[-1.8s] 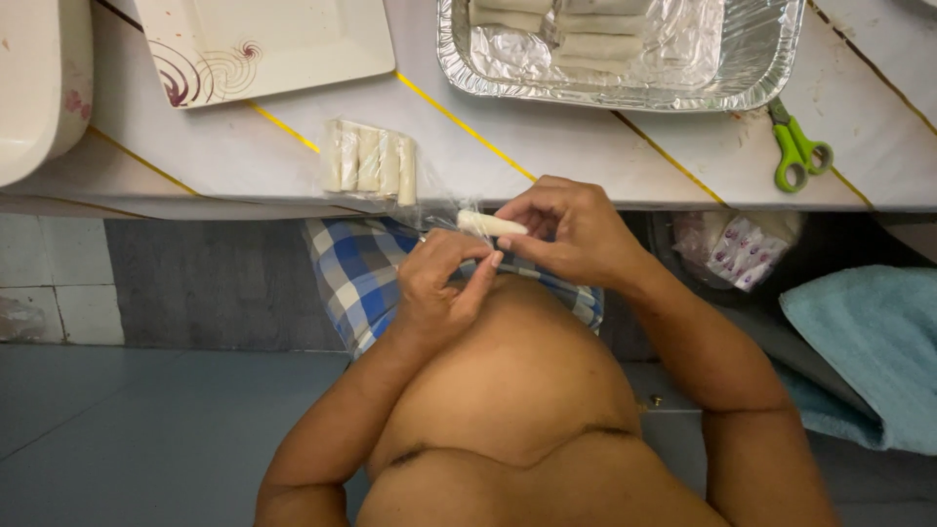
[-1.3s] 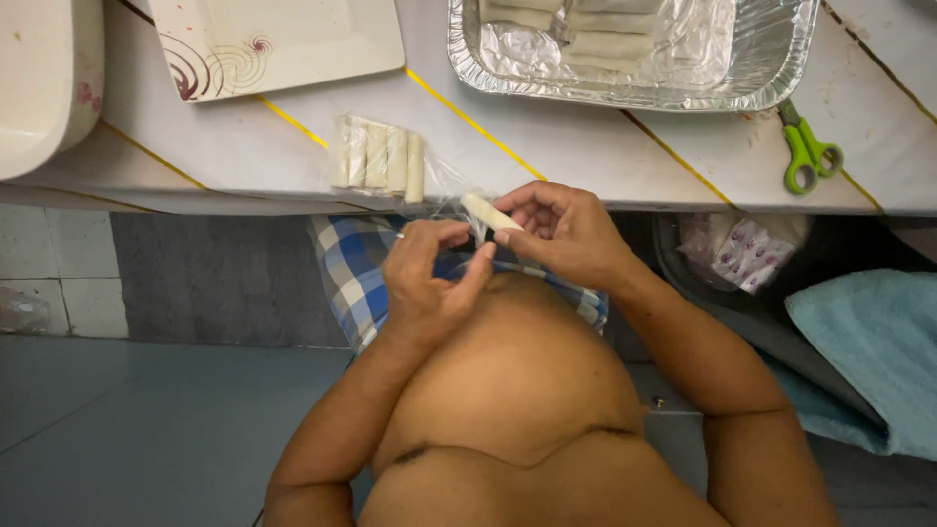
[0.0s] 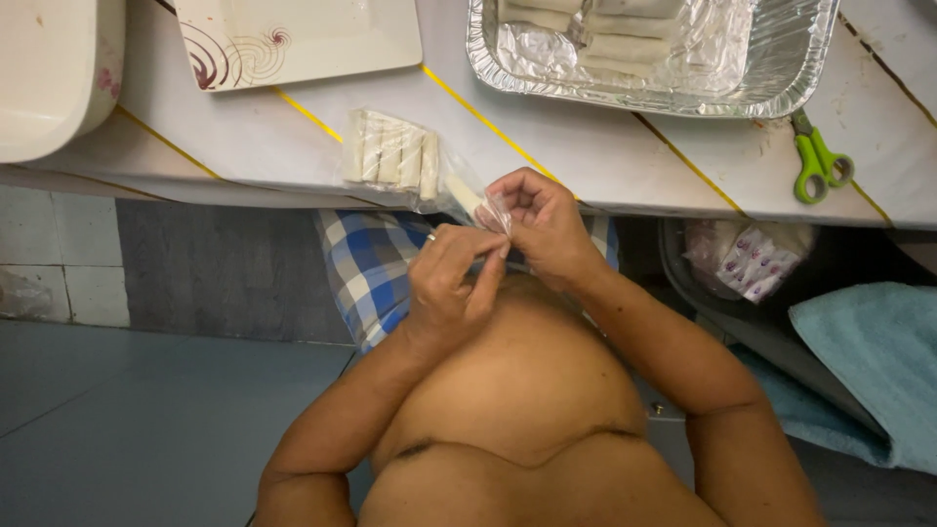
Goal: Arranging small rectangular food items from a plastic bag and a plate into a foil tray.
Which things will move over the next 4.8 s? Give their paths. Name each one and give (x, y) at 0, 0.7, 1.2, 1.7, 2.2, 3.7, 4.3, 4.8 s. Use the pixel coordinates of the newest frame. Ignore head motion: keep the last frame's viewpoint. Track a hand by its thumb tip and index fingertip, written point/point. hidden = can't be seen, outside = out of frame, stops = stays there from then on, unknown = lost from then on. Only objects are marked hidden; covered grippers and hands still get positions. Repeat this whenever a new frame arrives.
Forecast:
clear plastic bag of spring rolls: (408, 165) (405, 166) (403, 162) (400, 162) (407, 150) (403, 162) (393, 185) (426, 235)
white spring roll: (467, 198) (452, 190) (444, 171) (439, 165) (441, 150) (427, 148) (403, 160) (425, 230)
left hand: (505, 246)/(506, 240) (493, 251)/(494, 248) (499, 254)/(500, 248) (499, 254)/(500, 251) (435, 199)/(397, 143) (403, 206)/(377, 134) (402, 224)/(352, 181) (411, 271)/(426, 208)
right hand: (481, 212)/(488, 190) (457, 224)/(489, 214) (442, 203)/(460, 183) (447, 198)/(456, 184) (454, 185)/(474, 172) (436, 178)/(453, 167) (401, 117)/(373, 124) (344, 124)/(321, 124)

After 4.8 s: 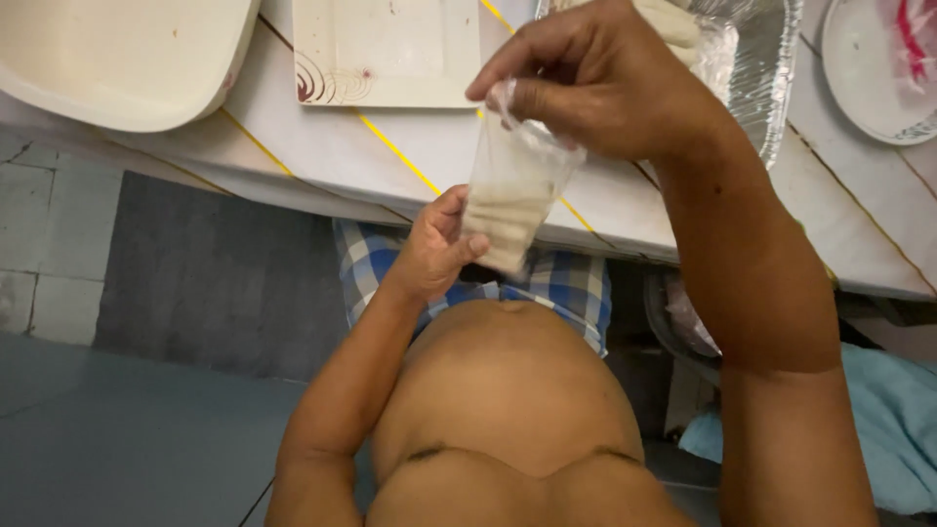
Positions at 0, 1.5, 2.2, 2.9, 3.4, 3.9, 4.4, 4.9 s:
clear plastic bag of spring rolls: (512, 202) (517, 211) (550, 216) (594, 209) (581, 200) (577, 202) (564, 208) (549, 213)
white spring roll: (512, 198) (526, 184) (556, 191) (607, 188) (598, 176) (590, 180) (576, 189) (566, 194)
left hand: (485, 241)/(495, 197) (506, 238)/(478, 178) (528, 246)/(503, 181) (518, 247)/(538, 213) (546, 257)/(546, 181) (542, 260)/(548, 201) (451, 209)/(541, 186) (443, 209)/(536, 188)
right hand: (491, 95)/(474, 94) (566, 175)/(567, 169) (603, 192)/(587, 155) (707, 123)/(660, 132) (697, 120)/(652, 111) (676, 122)/(637, 114) (677, 83)/(622, 104) (650, 126)/(679, 90)

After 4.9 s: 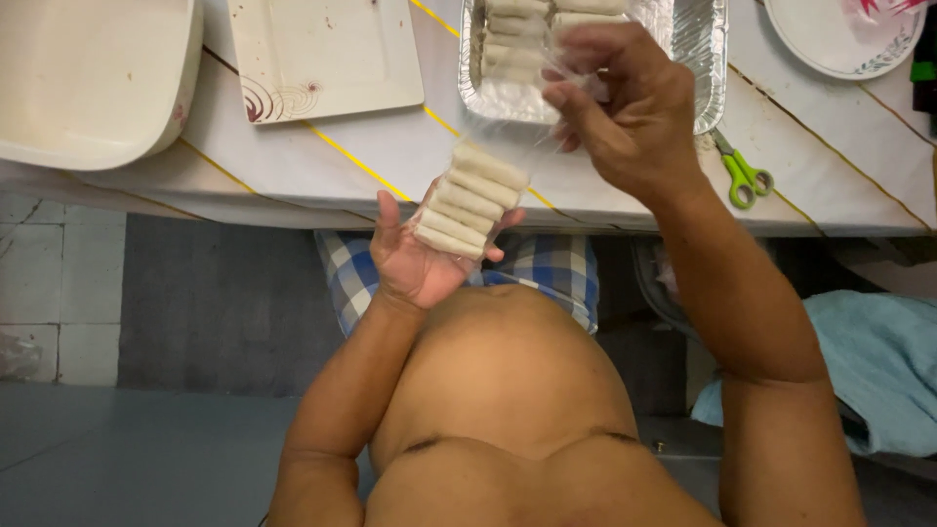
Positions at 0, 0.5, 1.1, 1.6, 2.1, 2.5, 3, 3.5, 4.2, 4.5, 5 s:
clear plastic bag of spring rolls: (477, 186) (470, 188) (461, 196) (469, 197) (461, 207) (460, 213) (473, 214) (488, 222) (524, 222) (529, 251) (519, 285)
white spring roll: (490, 165) (483, 169) (473, 178) (481, 180) (472, 192) (473, 200) (485, 202) (496, 210) (526, 215) (533, 236) (526, 261)
left hand: (381, 197)/(473, 167) (375, 196)/(469, 169) (372, 195)/(451, 173) (401, 193)/(451, 175) (392, 192)/(456, 174) (386, 196)/(447, 177) (400, 209)/(459, 187) (423, 232)/(474, 179) (490, 240)/(522, 186) (504, 254)/(542, 220) (498, 269)/(519, 247)
right hand: (547, 85)/(566, 46) (565, 66)/(558, 59) (567, 79)/(580, 83) (591, 69)/(587, 85) (587, 122)/(562, 133) (559, 147)/(533, 139) (591, 94)/(559, 81) (575, 112)/(545, 96) (581, 57)/(552, 48) (605, 28)/(577, 32) (504, 233)/(487, 217)

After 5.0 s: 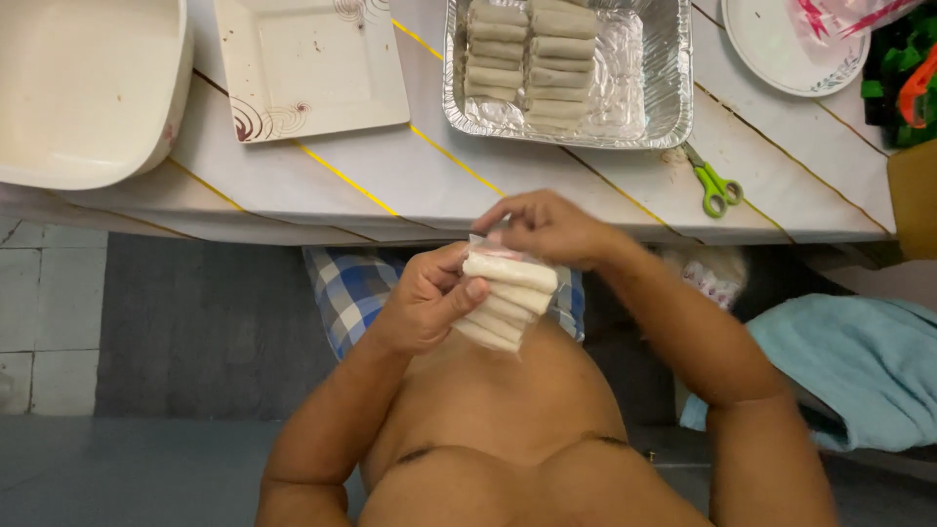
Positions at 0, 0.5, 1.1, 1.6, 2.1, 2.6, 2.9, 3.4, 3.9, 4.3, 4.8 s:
clear plastic bag of spring rolls: (505, 294) (502, 288) (480, 263) (494, 263) (496, 252) (469, 237) (468, 235) (466, 228) (459, 226) stops
white spring roll: (511, 271) (507, 256) (481, 228) (492, 225) (484, 219) hidden hidden hidden hidden hidden hidden
left hand: (484, 277)/(503, 256) (480, 262)/(493, 246) (464, 233)/(453, 228) (464, 226)/(459, 226) (496, 235)/(490, 226) (448, 215)/(449, 205) (454, 214)/(447, 201) (447, 210)/(450, 194) (444, 198)/(452, 188) (424, 198)/(451, 194) (423, 198)/(445, 193)
right hand: (489, 245)/(473, 230) (541, 307)/(516, 221) (510, 251)/(488, 239) (506, 250)/(498, 244) (509, 235)/(499, 225) (514, 264)/(514, 235) (521, 245)/(523, 234) (497, 250)/(501, 241) (491, 264)/(502, 229) (498, 247)/(501, 234) (493, 244)/(494, 243)

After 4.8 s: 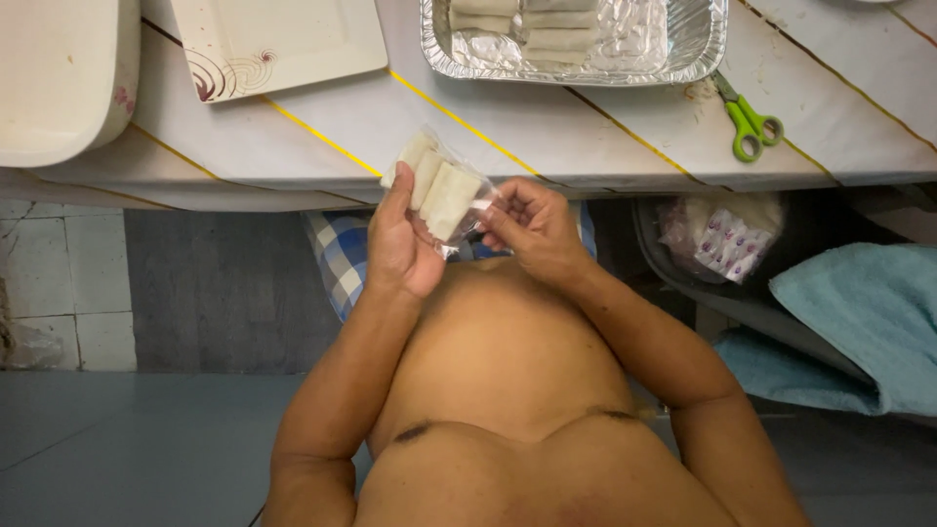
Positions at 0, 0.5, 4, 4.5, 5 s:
right hand: (484, 211)/(486, 209) (471, 226)/(470, 222) (563, 94)/(582, 98) (564, 84)/(578, 86) (565, 78)/(582, 83)

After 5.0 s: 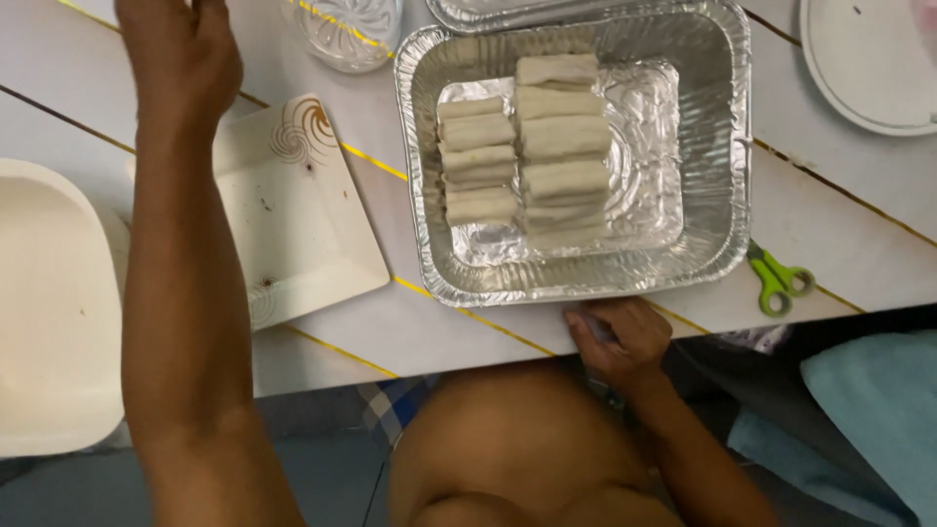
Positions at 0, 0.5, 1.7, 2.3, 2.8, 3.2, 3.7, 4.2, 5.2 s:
white spring roll: (482, 211) (482, 211) (482, 211) (482, 211) (483, 208) (483, 204) (494, 170) (536, 152) (520, 147)
right hand: (571, 311)/(590, 317) (574, 319)/(586, 326) (573, 322)/(584, 323) (578, 324)/(584, 328) (585, 327)/(593, 333) (590, 329)/(597, 340) stops

